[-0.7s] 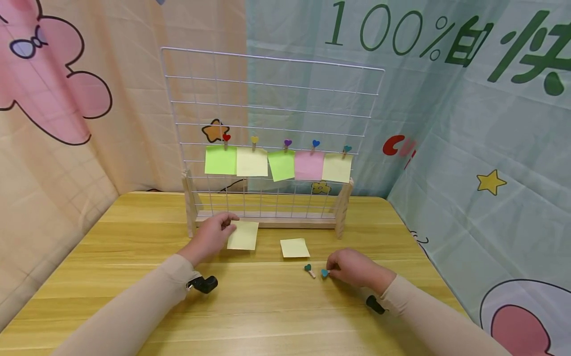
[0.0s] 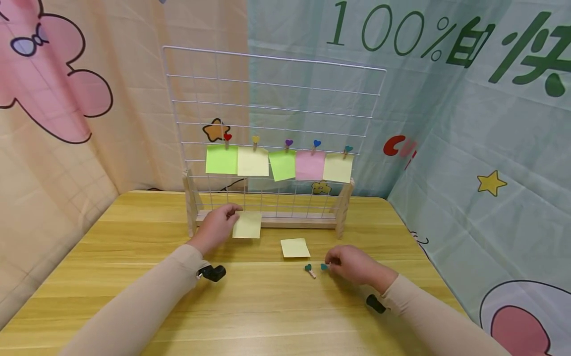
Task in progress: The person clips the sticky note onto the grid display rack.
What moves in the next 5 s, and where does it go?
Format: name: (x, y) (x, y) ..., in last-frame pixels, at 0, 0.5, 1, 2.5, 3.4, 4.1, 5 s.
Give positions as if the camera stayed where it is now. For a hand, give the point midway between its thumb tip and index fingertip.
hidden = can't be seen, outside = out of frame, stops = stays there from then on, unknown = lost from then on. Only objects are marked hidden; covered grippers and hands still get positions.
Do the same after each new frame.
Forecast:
pale yellow sticky note: (247, 224) (249, 218) (250, 214) (253, 203) stops
teal heart clothespin: (325, 266) (323, 259) (321, 251) (298, 234) (280, 210) (267, 193) (257, 192)
left hand: (237, 213) (239, 207) (242, 202) (242, 191) stops
right hand: (326, 270) (323, 262) (318, 254) (292, 237) (278, 208) (265, 192) (255, 191)

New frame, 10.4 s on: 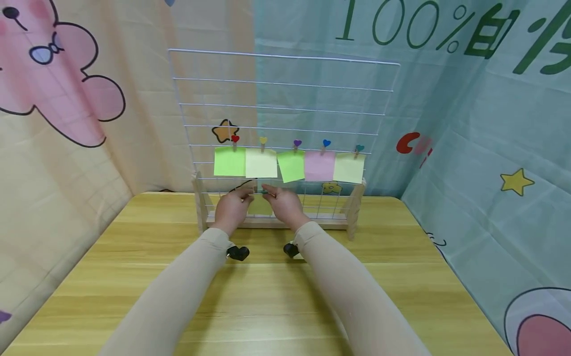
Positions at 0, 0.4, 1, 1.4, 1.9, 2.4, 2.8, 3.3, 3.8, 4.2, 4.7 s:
left hand: (251, 194) (251, 194) (251, 194) (251, 193) (250, 193) (248, 195) (245, 198) (244, 201) (250, 207) (254, 213) (265, 222)
right hand: (259, 190) (257, 189) (259, 189) (261, 191) (268, 195) (276, 198) (281, 201) (286, 204) (292, 209) (295, 213) unknown

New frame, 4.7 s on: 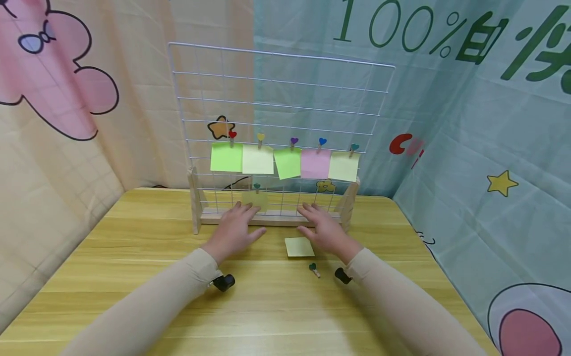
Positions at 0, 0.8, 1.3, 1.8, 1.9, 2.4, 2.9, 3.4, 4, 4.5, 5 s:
left hand: (260, 219) (274, 230) (282, 235) (286, 241) (287, 242) (289, 247) (288, 247) (288, 248) (288, 249) (289, 249) (289, 243)

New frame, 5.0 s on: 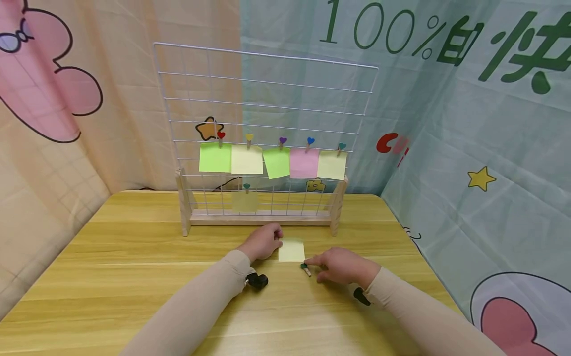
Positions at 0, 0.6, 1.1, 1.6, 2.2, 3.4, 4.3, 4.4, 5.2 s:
pale yellow sticky note: (291, 250) (284, 237) (281, 218) (281, 207) stops
teal heart clothespin: (305, 268) (305, 268) (305, 269) (306, 269) (308, 270) (310, 267) (313, 254) (313, 251) (304, 222)
left hand: (279, 242) (275, 227) (271, 207) (269, 194) stops
right hand: (308, 273) (304, 271) (304, 269) (302, 270) (301, 271) (308, 272) (310, 259) (309, 256) (300, 225)

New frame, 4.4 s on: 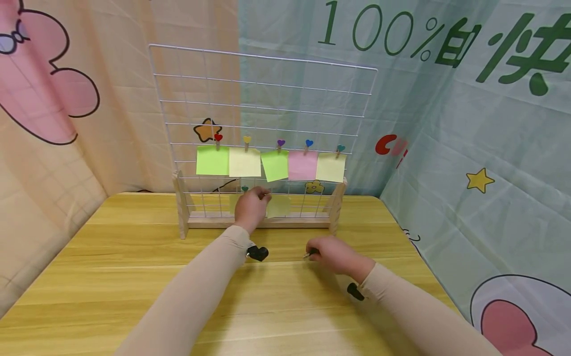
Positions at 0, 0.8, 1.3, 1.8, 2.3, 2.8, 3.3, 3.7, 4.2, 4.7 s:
teal heart clothespin: (311, 253) (303, 224) (291, 207) (289, 202) (287, 195) (284, 194) stops
right hand: (308, 258) (299, 227) (289, 209) (285, 200) (283, 196) (281, 194) stops

